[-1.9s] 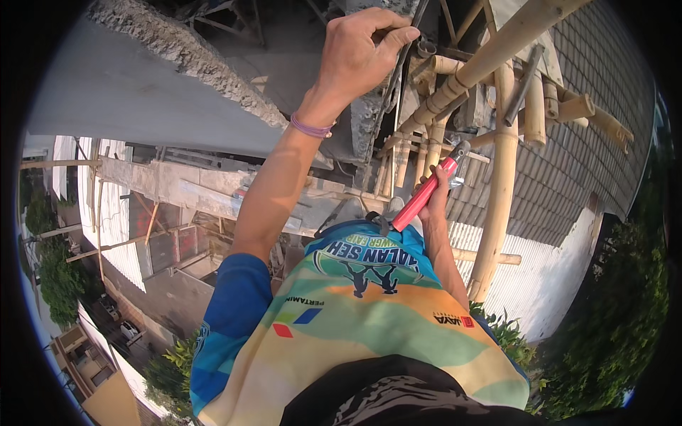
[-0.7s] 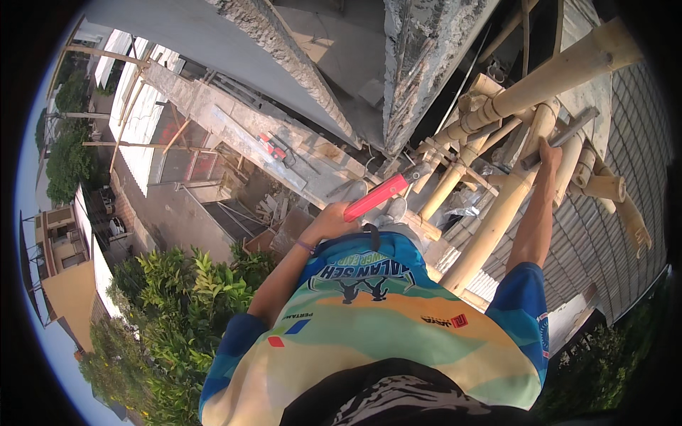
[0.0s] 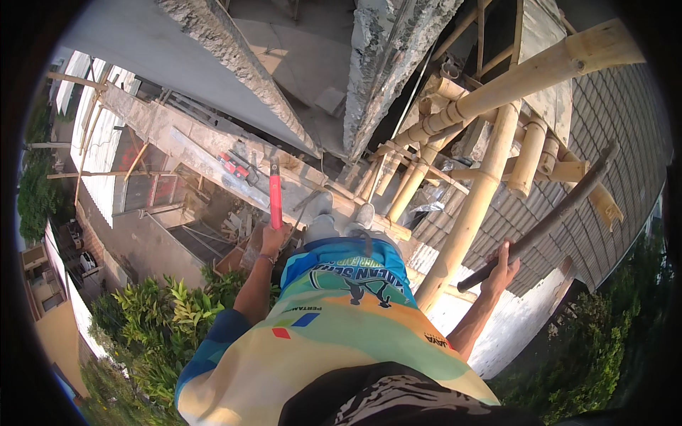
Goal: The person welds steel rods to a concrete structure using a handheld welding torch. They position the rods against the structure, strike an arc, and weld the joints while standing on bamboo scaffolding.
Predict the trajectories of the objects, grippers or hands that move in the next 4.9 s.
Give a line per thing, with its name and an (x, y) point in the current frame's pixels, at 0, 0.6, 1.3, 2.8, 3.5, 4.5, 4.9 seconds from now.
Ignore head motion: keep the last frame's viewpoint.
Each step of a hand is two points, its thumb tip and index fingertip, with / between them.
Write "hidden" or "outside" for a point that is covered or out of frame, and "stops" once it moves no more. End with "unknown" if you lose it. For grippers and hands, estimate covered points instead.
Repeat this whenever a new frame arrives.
red welding electrode holder: (275, 194) (249, 210) (254, 196) (104, 14) (122, 12) (127, 6) (118, 9)
long steel rebar-bending bar: (549, 222) (439, 168) (439, 155) (455, 144) (448, 145) (457, 158) (449, 140)
long steel rebar rod: (391, 59) (391, 59) (391, 59) (391, 59) (366, 70) (386, 35) (386, 35)
left hand: (290, 225)/(287, 230) (270, 233)/(267, 237) (272, 222)/(268, 229) (160, 6)/(138, 26) (163, 0)/(157, 14) (185, 2)/(157, 19) (175, 4)/(158, 24)
right hand: (507, 242)/(503, 241) (429, 214)/(435, 221) (447, 205)/(451, 212) (478, 207)/(489, 214) (468, 215)/(481, 231) (470, 218)/(486, 231) (453, 218)/(455, 231)

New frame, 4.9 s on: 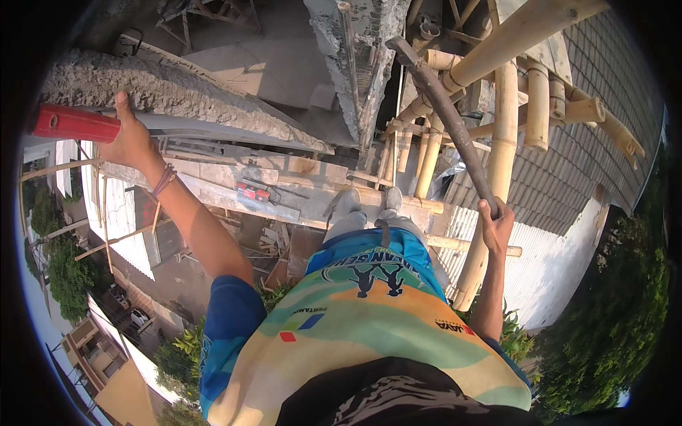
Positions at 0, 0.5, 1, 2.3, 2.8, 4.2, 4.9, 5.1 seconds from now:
red welding electrode holder: (70, 122) (74, 118) (76, 113) (79, 117) (98, 130) (104, 127) (275, 67) (254, 77)
long steel rebar-bending bar: (454, 122) (458, 141) (460, 126) (461, 96) (456, 69) (452, 130) (457, 141) (457, 139)
long steel rebar rod: (348, 48) (348, 48) (348, 48) (352, 62) (356, 50) (358, 83) stops
left hand: (124, 90)/(118, 114) (127, 89)/(118, 110) (129, 86)/(120, 110) (126, 88)/(117, 109) (118, 102)/(92, 122) (156, 101)/(155, 118) (316, 58)/(307, 61) (304, 75)/(288, 88)
right hand: (478, 199)/(484, 208) (475, 213)/(472, 226) (472, 197)/(468, 213) (514, 138)/(529, 133) (523, 82)/(527, 74) (484, 205)/(494, 212) (488, 201)/(503, 207) (489, 197)/(504, 204)

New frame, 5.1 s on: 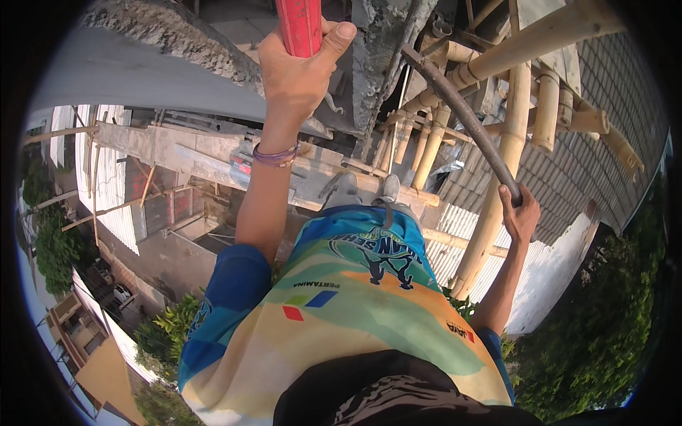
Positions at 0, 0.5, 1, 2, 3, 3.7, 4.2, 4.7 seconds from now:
red welding electrode holder: (299, 21) (120, 60) (91, 67) (90, 51) (99, 48) (86, 65) (82, 73) (91, 61)
long steel rebar-bending bar: (472, 126) (511, 89) (510, 33) (467, 147) (457, 127) (478, 73) (480, 72) (542, 61)
long steel rebar rod: (403, 43) (401, 26) (406, 15) (407, 24) (407, 24) (387, 24) (374, 25) (374, 25)
left hand: (353, 28)/(331, 39) (200, 57)/(192, 69) (154, 37)/(131, 67) (154, 26)/(138, 52) (157, 22)/(140, 50) (145, 35)/(129, 56) (140, 42)/(118, 63) (146, 35)/(143, 59)
right hand: (499, 185)/(511, 194) (562, 124)/(575, 120) (599, 36)/(594, 16) (449, 221)/(459, 217) (466, 192)/(478, 196) (516, 88)/(518, 81) (514, 79)/(517, 73) (570, 65)/(573, 57)

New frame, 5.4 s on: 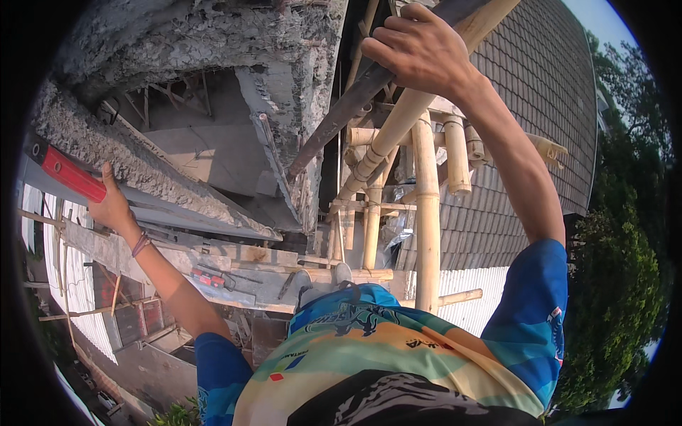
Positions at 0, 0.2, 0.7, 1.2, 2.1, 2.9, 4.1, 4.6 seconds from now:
long steel rebar-bending bar: (373, 80) (339, 102) (359, 97) (348, 73) (351, 103) hidden (369, 217) (356, 178)
long steel rebar rod: (274, 154) (284, 143) (290, 140) (281, 152) (298, 134) hidden (275, 153) (275, 153)
left hand: (110, 158)/(110, 180) (110, 159)/(109, 180) (109, 157)/(107, 179) (111, 158)/(111, 180) (108, 158)/(105, 178) (110, 156)/(106, 176) (106, 159)/(104, 176) (103, 166)/(88, 177)
right hand: (392, 53)/(391, 48) (373, 52)/(380, 48) (415, 51)/(421, 45) (378, 29)/(379, 22) (406, 57)/(404, 60) unknown

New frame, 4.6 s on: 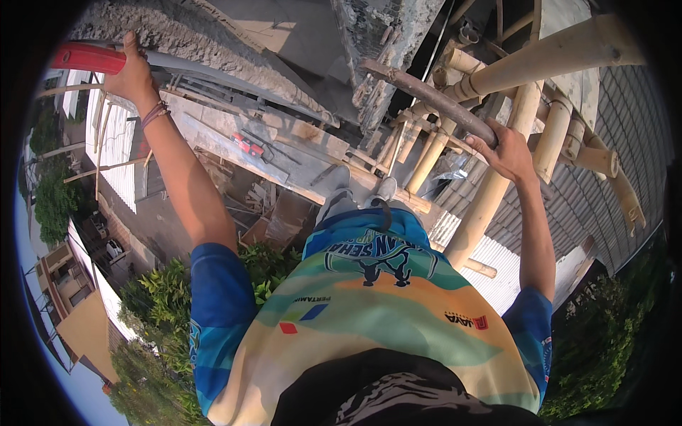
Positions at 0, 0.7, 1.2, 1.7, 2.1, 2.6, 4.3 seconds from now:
red welding electrode holder: (85, 58) (78, 63) (83, 60) (84, 58) (84, 58) (150, 160) (499, 194)
long steel rebar-bending bar: (442, 103) (467, 84) (466, 79) (468, 75) (470, 75) (486, 99) (452, 164)
left hand: (135, 35)/(118, 48) (132, 36)/(114, 50) (133, 35)/(116, 50) (135, 34)/(119, 48) (133, 34)/(121, 47) (205, 147)/(200, 152) (460, 227)/(469, 195)
right hand: (467, 138)/(484, 128) (479, 94)/(496, 81) (491, 85)/(494, 74) (494, 76)/(493, 69) (494, 75)/(492, 68) (494, 116)/(504, 108) (471, 178)/(510, 162)

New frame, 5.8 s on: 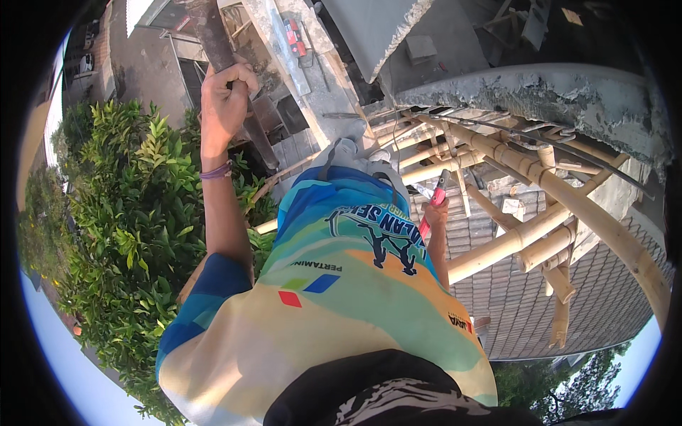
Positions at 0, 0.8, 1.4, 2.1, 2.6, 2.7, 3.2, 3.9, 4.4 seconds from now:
red welding electrode holder: (433, 209) (421, 202) (423, 206) (419, 212) (417, 207) (416, 205) (410, 204) (409, 199) (412, 198)
long steel rebar-bending bar: (229, 75) (282, 216) (308, 113) (318, 91) stops
left hand: (245, 83)/(255, 84) (292, 214)/(289, 217) (314, 120)/(305, 122) (322, 96)/(315, 93) (303, 69)/(300, 71) (304, 71)/(298, 73) (305, 51)/(297, 60) (305, 56)/(296, 61) (307, 78)/(304, 79)
right hand: (424, 204)/(441, 197) (411, 210)/(423, 192) (409, 215)/(427, 205) (402, 218)/(415, 210) (400, 213)/(413, 203) (400, 207)/(414, 205) (395, 200)/(408, 207) (395, 196)/(408, 202) (394, 200)/(409, 197)

